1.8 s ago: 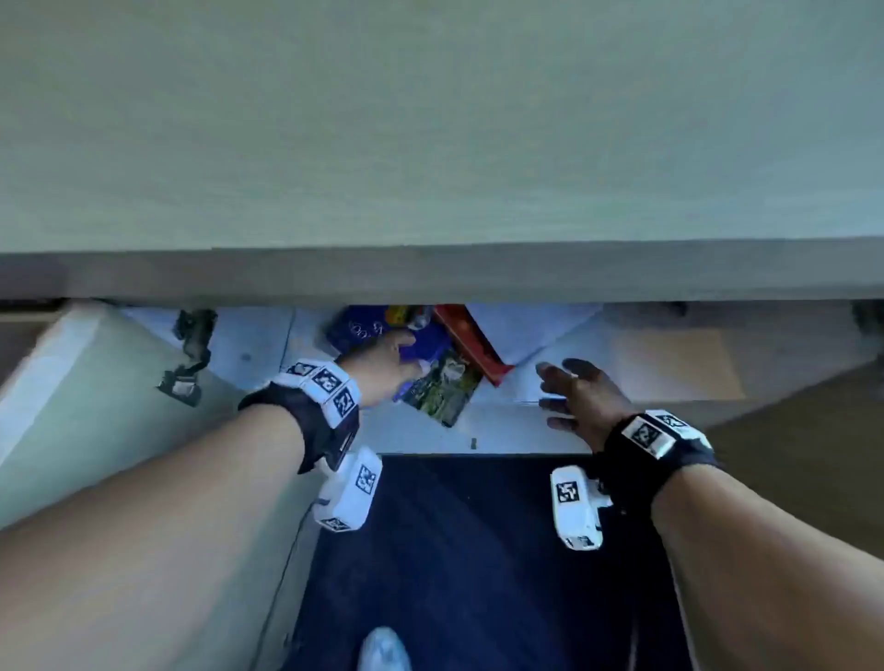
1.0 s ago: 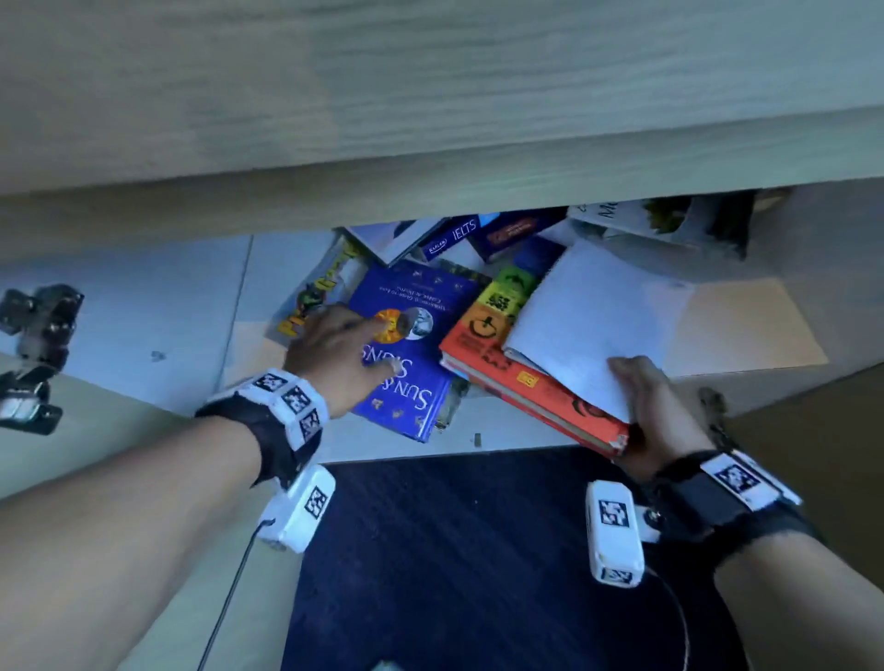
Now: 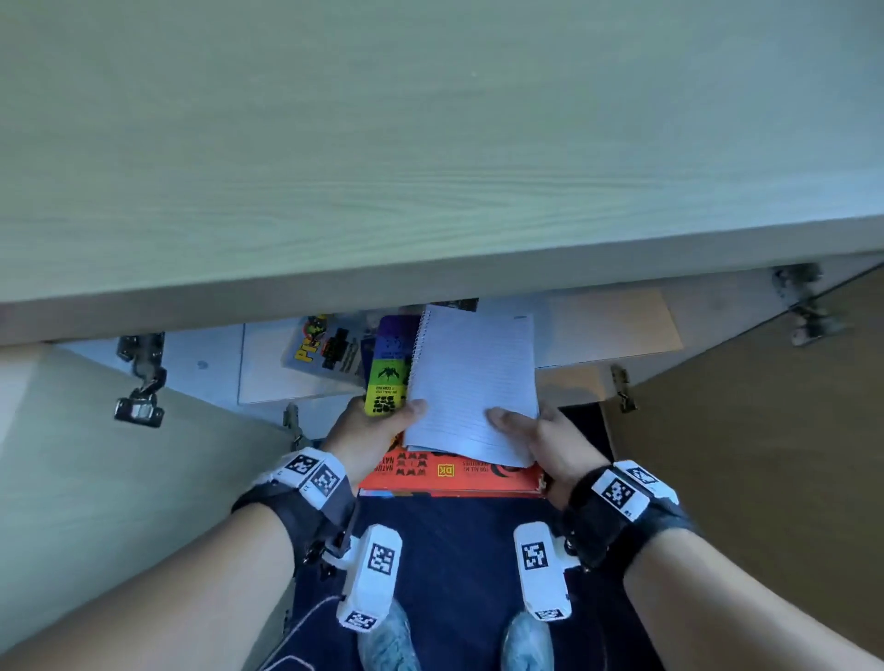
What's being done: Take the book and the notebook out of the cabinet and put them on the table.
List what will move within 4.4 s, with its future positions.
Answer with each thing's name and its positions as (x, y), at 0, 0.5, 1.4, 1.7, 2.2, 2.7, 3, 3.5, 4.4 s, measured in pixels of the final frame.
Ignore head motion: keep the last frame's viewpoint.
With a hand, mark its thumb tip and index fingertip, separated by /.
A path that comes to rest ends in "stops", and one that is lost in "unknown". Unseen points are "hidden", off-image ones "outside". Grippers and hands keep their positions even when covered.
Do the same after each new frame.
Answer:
white lined spiral notebook: (472, 383) outside outside stops
red and rainbow hardcover book: (428, 432) outside (810, 14) (801, 32) stops
blue Sun Signs book: (369, 353) (749, 348) outside outside stops
green Bernos magazine: (426, 386) (426, 386) (426, 386) (426, 386) (426, 386) (403, 376) (381, 367) (380, 365) hidden
magazine with yellow title: (329, 346) (329, 346) (329, 346) (329, 346) (329, 346) (329, 346) (315, 352) (309, 351) (276, 387)
blue picture folder with green edge: (378, 273) (378, 273) (378, 273) (378, 273) (378, 273) (378, 273) (359, 245) (349, 259) (382, 347)
small white notebook with stickers: hidden hidden hidden hidden hidden hidden (439, 202) (439, 202) (333, 377)
left hand: (426, 394)/(410, 404) outside outside (588, 249)/(588, 273) (387, 391)/(371, 373) (362, 381)/(371, 391) (351, 367)/(350, 368) (334, 348)/(343, 357) (358, 379)/(358, 378)

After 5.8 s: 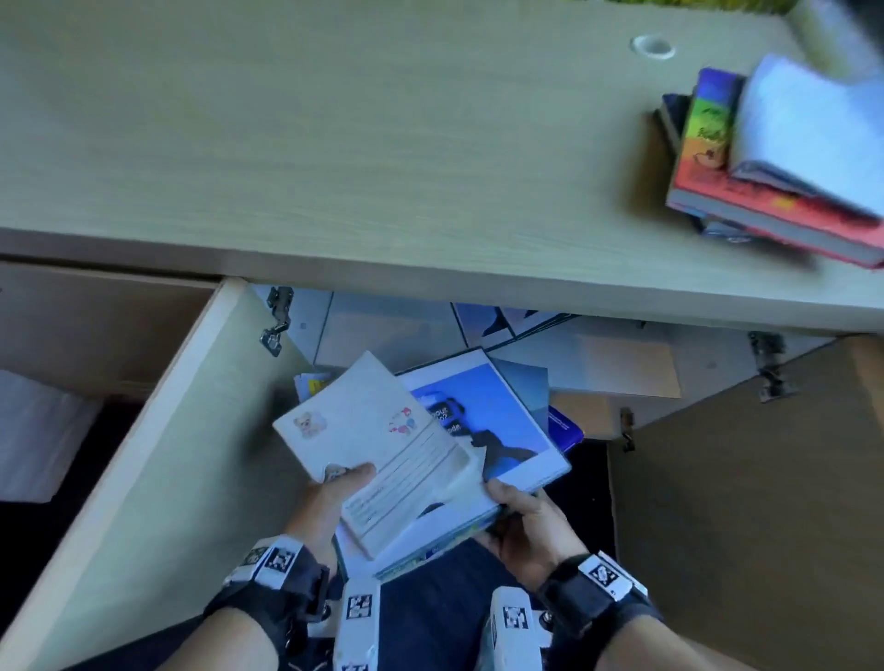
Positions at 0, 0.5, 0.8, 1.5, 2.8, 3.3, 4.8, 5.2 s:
green Bernos magazine: (518, 394) (703, 477) (767, 186) (432, 217) stops
magazine with yellow title: (315, 386) (253, 384) (170, 101) hidden hidden hidden hidden hidden
blue picture folder with green edge: (463, 450) (524, 545) (517, 318) (495, 137) stops
small white notebook with stickers: (370, 450) (356, 508) (337, 290) (408, 119) stops
thick Kaplan IELTS book: (559, 429) (800, 625) (862, 312) (523, 181) stops
blue picture folder with QR text: (539, 320) hidden hidden hidden (488, 317) (465, 336) (474, 360) (484, 433)
blue picture folder with green edge: (481, 324) hidden hidden hidden (427, 355) (378, 344) (382, 358) (364, 365)
Meat Dishes cookbook: (591, 292) (591, 292) (591, 292) (591, 292) (591, 292) (591, 272) (404, 369) (384, 398)
yellow Strange Angels book: (626, 290) (626, 290) (626, 290) (626, 290) (626, 290) (626, 290) (479, 348) (462, 402)
left hand: (385, 477)/(372, 478) (333, 563)/(328, 541) (295, 325)/(315, 323) (361, 128)/(335, 138) (479, 344)/(500, 347) (440, 365)/(441, 363) (428, 368)/(441, 367) (420, 412)/(419, 402)
right hand: (481, 494)/(483, 476) outside/(554, 618) (555, 444)/(591, 406) (576, 189)/(568, 211) (507, 344)/(504, 359) (606, 302)/(603, 275) (462, 401)/(457, 357) (478, 392)/(472, 363)

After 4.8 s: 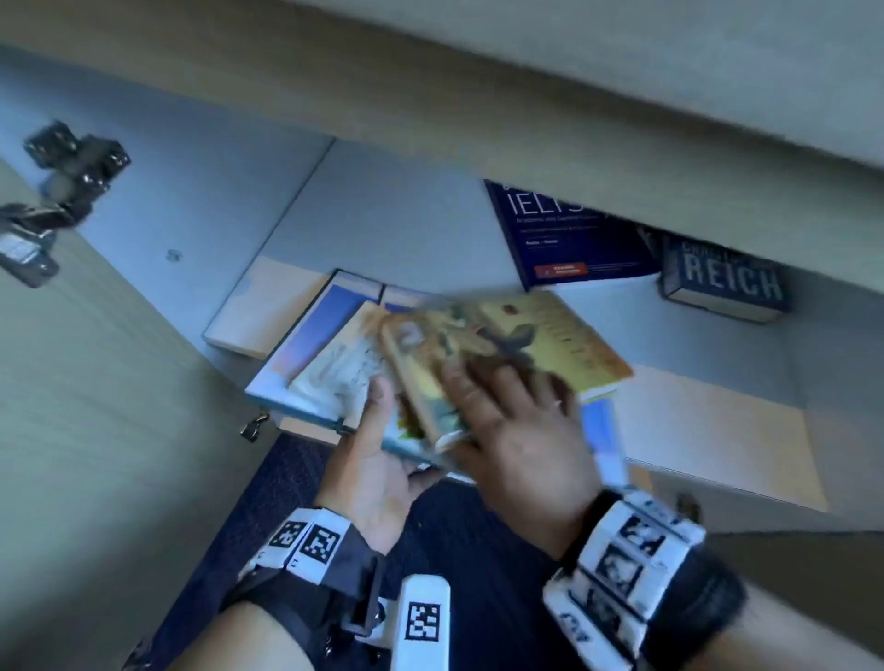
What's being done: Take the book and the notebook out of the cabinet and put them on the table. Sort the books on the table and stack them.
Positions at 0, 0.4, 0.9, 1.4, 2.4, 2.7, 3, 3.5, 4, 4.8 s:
blue picture folder with QR text: (483, 380) (489, 552) hidden hidden outside stops
blue picture folder with green edge: (318, 346) (254, 347) hidden hidden outside stops
Meat Dishes cookbook: (352, 374) (254, 432) hidden hidden outside stops
yellow Strange Angels book: (504, 357) (456, 488) hidden hidden outside stops
purple IELTS practice tests book: (569, 238) (569, 238) (569, 238) (569, 238) (569, 238) (569, 238) (569, 238) (569, 238) (517, 310) (325, 214)
Christopher Reich hardcover book: (724, 279) (724, 279) (724, 279) (724, 279) (724, 279) (724, 279) (724, 279) (723, 264) (679, 355) (656, 423)
green notebook labelled STORA: hidden hidden hidden hidden hidden hidden (689, 209) (689, 209) (643, 291) (590, 348)
orange Constitution booklet: hidden hidden hidden hidden hidden hidden hidden hidden (723, 290) (692, 344)
left hand: (392, 380)/(421, 381) (331, 501)/(354, 453) unknown
right hand: (450, 458)/(454, 368) (501, 466)/(494, 386) unknown

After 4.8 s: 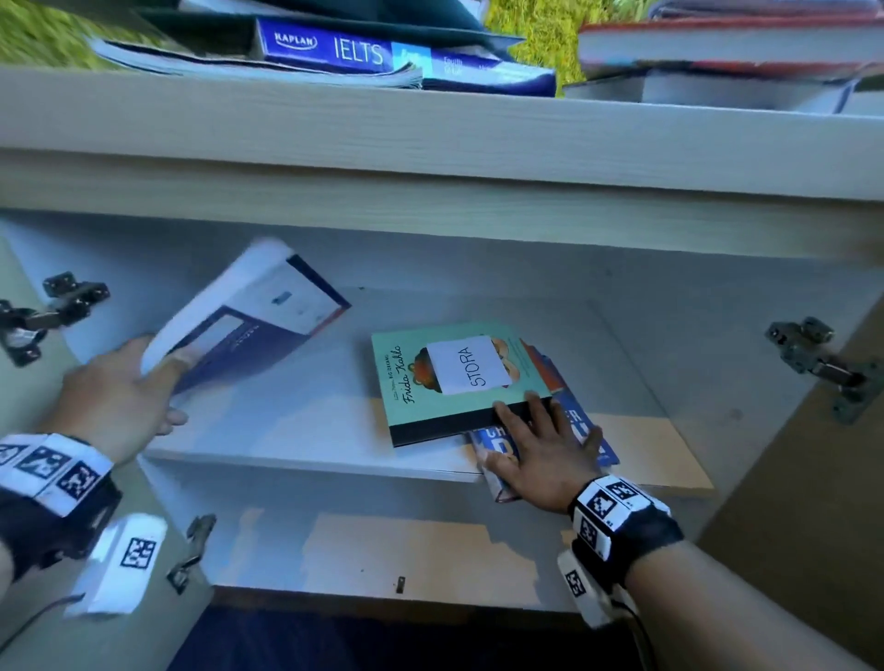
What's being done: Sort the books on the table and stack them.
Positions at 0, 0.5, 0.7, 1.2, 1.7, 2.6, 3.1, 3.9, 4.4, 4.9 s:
purple IELTS practice tests book: (249, 318) (459, 370) (475, 377) (458, 390) (421, 399) (403, 424) (340, 156) outside outside outside
Christopher Reich hardcover book: (546, 443) (544, 445) (535, 452) (508, 461) (455, 493) (427, 639) (374, 370) outside outside outside
green notebook labelled STORA: (459, 378) (457, 440) (478, 442) (463, 441) (434, 453) (400, 499) (351, 269) outside outside outside
orange Constitution booklet: (541, 368) (542, 373) (552, 378) (533, 365) (494, 373) (514, 422) (473, 174) outside outside outside
pink spiral notebook: hidden hidden hidden (565, 375) (547, 450) (568, 497) (539, 189) outside outside hidden
left hand: (178, 355)/(176, 367) (438, 431)/(437, 393) (448, 415)/(434, 387) (425, 431)/(407, 448) (392, 444)/(379, 446) (348, 503)/(335, 473) unknown
right hand: (482, 448)/(500, 402) (585, 401)/(604, 395) (564, 398)/(568, 435) (540, 392)/(537, 417) (533, 398)/(530, 439) (543, 519)/(489, 538) unknown

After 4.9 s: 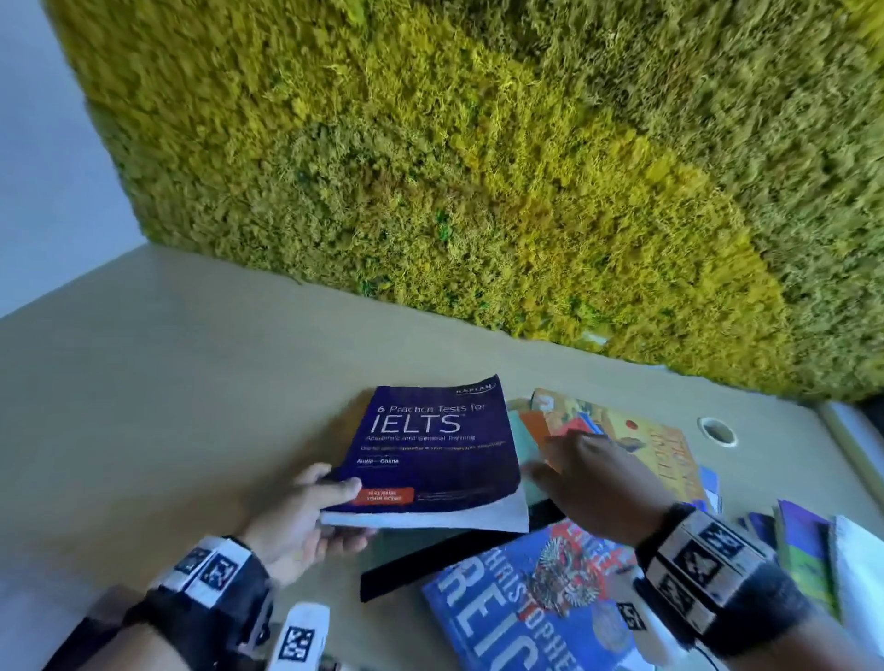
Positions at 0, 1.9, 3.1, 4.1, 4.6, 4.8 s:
purple IELTS practice tests book: (431, 454) (310, 355) stops
Christopher Reich hardcover book: (539, 602) (478, 503) (229, 505) stops
green notebook labelled STORA: (463, 540) hidden (455, 440) (497, 348) (506, 356) (506, 356)
orange Constitution booklet: (536, 426) hidden hidden (459, 452) (449, 449) (439, 442)
left hand: (371, 491)/(362, 488) (420, 469)/(418, 441) (416, 522)/(406, 540) (453, 328)/(438, 326) (435, 462)/(418, 436) (406, 447)/(414, 421)
right hand: (524, 459)/(539, 474) (564, 371)/(557, 372) (461, 450)/(458, 417) (539, 367)/(540, 352) (552, 431)/(550, 433) (548, 452)/(543, 451)

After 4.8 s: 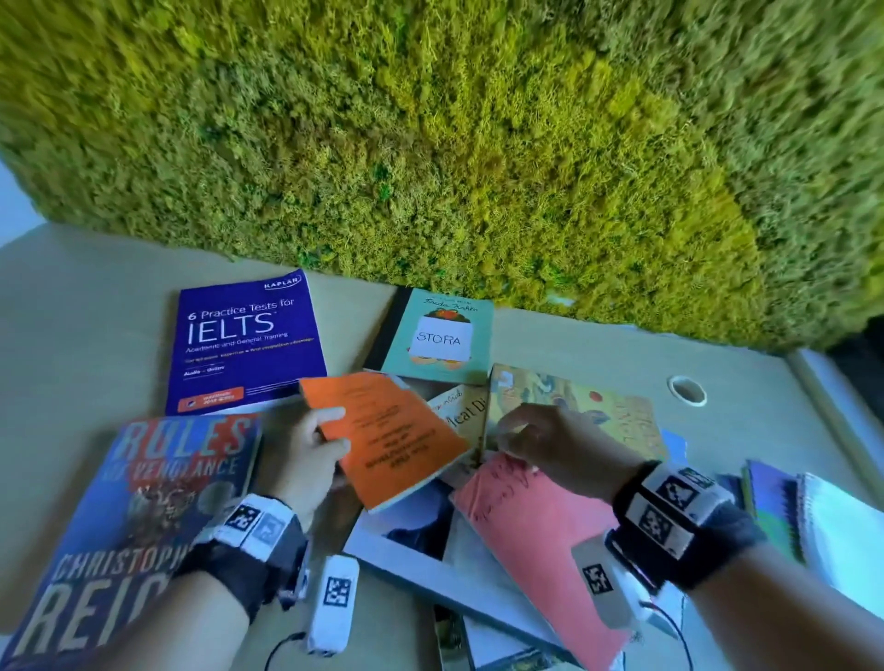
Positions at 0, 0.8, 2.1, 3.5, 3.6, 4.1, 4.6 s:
yellow Strange Angels book: (573, 415) (573, 415) (573, 415) (573, 415) (573, 415) (573, 415) (655, 435)
orange Constitution booklet: (383, 436) (444, 319) (449, 310) (425, 335) (423, 332) (419, 338) (419, 338)
left hand: (347, 443)/(354, 414) (410, 309)/(409, 289) (457, 343)/(437, 347) (414, 388)/(421, 356) (410, 378)/(414, 357) (448, 445)/(434, 432) (528, 420)/(494, 438)
right hand: (501, 440)/(496, 439) (482, 362)/(474, 362) (570, 438)/(575, 439) (446, 355)/(460, 363) (451, 352)/(458, 356) (574, 448)/(568, 428) (647, 466)/(658, 482)

